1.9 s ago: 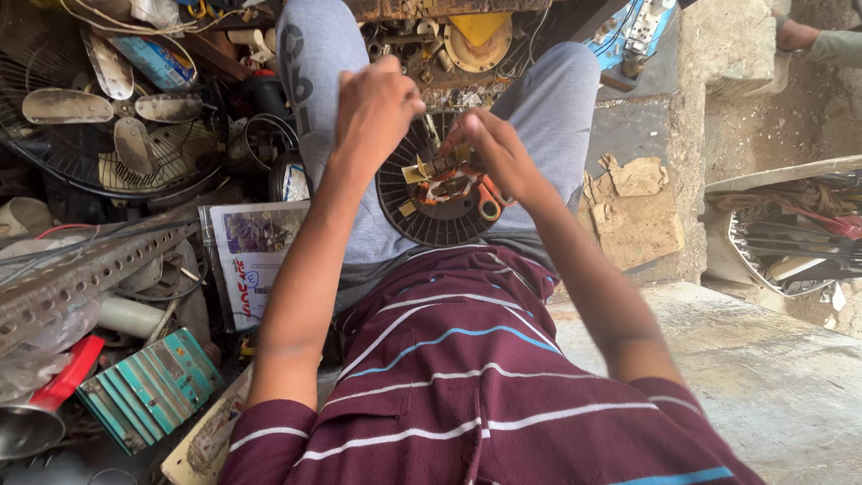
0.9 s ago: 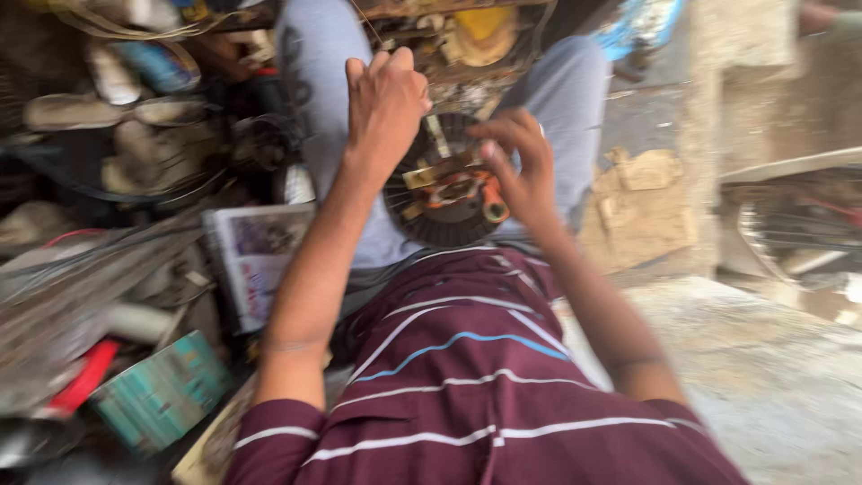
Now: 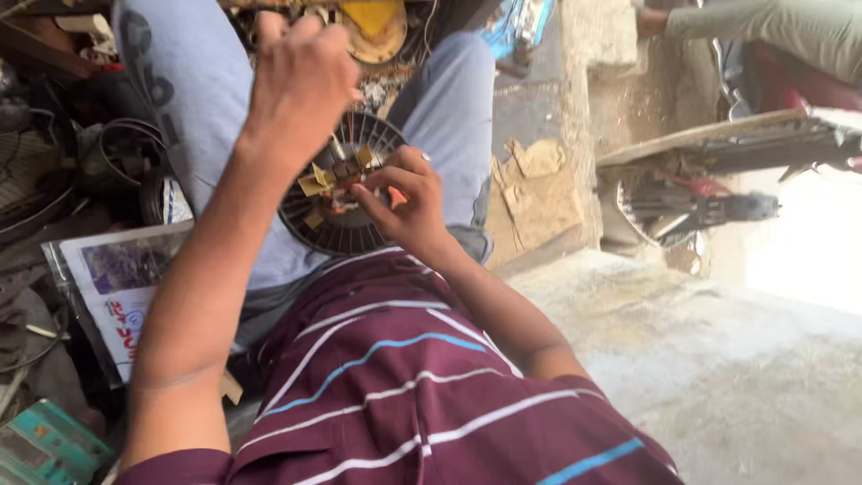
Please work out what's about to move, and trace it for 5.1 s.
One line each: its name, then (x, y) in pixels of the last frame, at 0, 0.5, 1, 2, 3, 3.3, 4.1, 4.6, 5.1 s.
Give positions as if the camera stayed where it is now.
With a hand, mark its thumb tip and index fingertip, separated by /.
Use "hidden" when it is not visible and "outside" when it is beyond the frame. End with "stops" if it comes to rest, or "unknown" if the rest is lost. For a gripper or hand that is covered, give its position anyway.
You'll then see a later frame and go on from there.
motor stator with copper windings: (345, 181) (351, 183) (381, 170) (350, 185) (353, 184) (363, 179) (355, 181) (364, 179) (356, 180)
left hand: (369, 94)/(355, 80) (355, 248)/(346, 248) (366, 193)/(362, 201) (362, 242)/(364, 242) (353, 228)/(346, 226) (349, 214)/(346, 220) (355, 248)/(354, 241) (357, 102)/(351, 113) (358, 223)/(349, 220)
right hand: (375, 178)/(389, 171) (371, 153)/(369, 149) (370, 211)/(378, 194) (380, 195)/(362, 170) (369, 121)/(357, 138) (368, 225)/(364, 214) (370, 158)/(367, 162) (375, 194)/(383, 187) (359, 111)/(350, 158)

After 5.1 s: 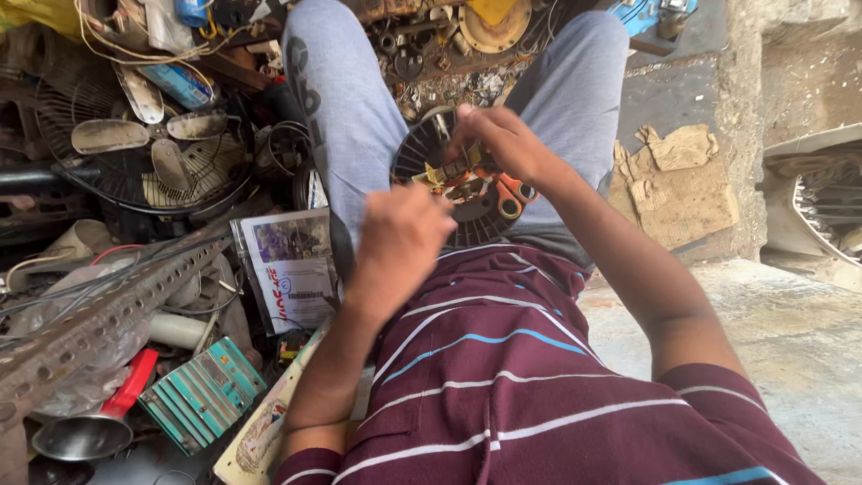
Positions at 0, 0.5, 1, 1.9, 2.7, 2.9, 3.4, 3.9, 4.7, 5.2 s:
motor stator with copper windings: (455, 178) (458, 186) (460, 180) (458, 166) (443, 185) (446, 182) (435, 175) (445, 172) (428, 176) (433, 174)
left hand: (455, 220)/(446, 216) (453, 234)/(446, 232) (447, 210)/(441, 214) (448, 222)/(441, 226) (428, 237)/(422, 235) (433, 144)/(424, 148) (377, 135)/(369, 141) (425, 219)/(424, 215) (433, 234)/(430, 236) (419, 107)/(399, 94)
right hand: (463, 111)/(451, 156) (459, 209)/(456, 195) (464, 186)/(456, 176) (461, 213)/(443, 194) (459, 214)/(462, 205) (455, 194)/(461, 197) (472, 94)/(434, 122) (449, 216)/(451, 198) (445, 192)/(436, 173) (462, 150)/(468, 143)

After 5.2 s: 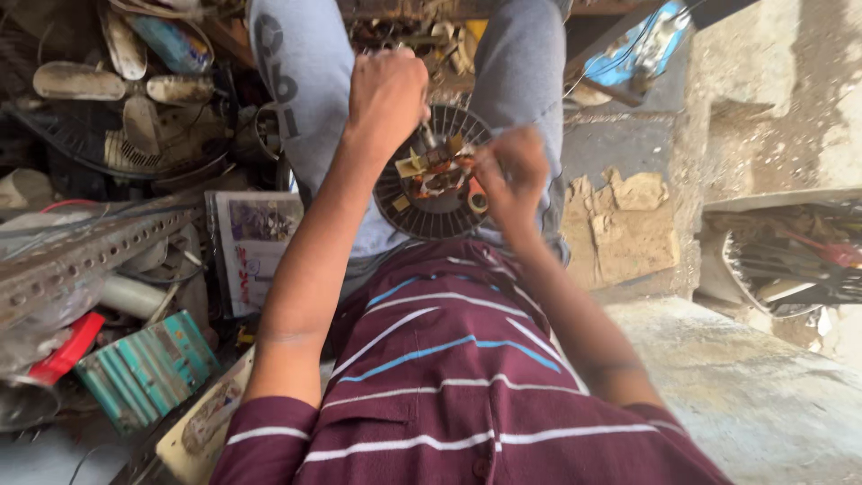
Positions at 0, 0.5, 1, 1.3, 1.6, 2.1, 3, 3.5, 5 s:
left hand: (428, 107)/(411, 92) (436, 231)/(434, 226) (426, 93)/(411, 84) (403, 162)/(394, 172) (433, 238)/(425, 236) (418, 102)/(406, 99) (441, 210)/(433, 211) (425, 109)/(410, 104) (437, 241)/(428, 239)
right hand: (469, 151)/(474, 146) (460, 162)/(451, 162) (460, 156)/(464, 153) (458, 103)/(436, 140) (447, 210)/(442, 198) (463, 146)/(458, 141) (443, 209)/(444, 206) (459, 142)/(448, 144) (443, 215)/(443, 206)

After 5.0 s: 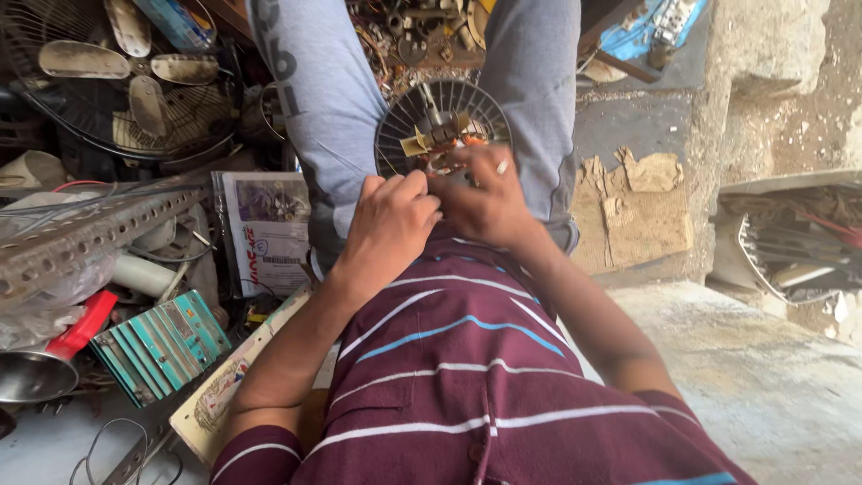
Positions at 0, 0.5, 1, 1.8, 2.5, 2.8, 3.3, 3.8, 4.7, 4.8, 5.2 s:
motor stator with copper windings: (442, 147) (440, 145) (442, 146) (443, 147) (444, 147) (444, 156) (444, 149) (468, 145) (456, 140) (467, 145) (442, 151)
left hand: (441, 218)/(432, 216) (432, 92)/(420, 88) (440, 218)/(433, 215) (454, 69)/(441, 62) (439, 206)/(430, 206) (468, 70)/(451, 66) (424, 167)/(414, 170) (456, 109)/(451, 119) (449, 181)/(445, 181) (455, 122)/(445, 132) (424, 95)/(412, 94)
right hand: (447, 191)/(447, 182) (474, 123)/(475, 119) (459, 190)/(452, 171) (474, 139)/(476, 137) (456, 196)/(447, 185) (459, 161)/(467, 153) (474, 87)/(456, 111) (461, 165)/(468, 158) (454, 185)/(457, 173) (459, 164)/(466, 151) (470, 111)/(452, 122)

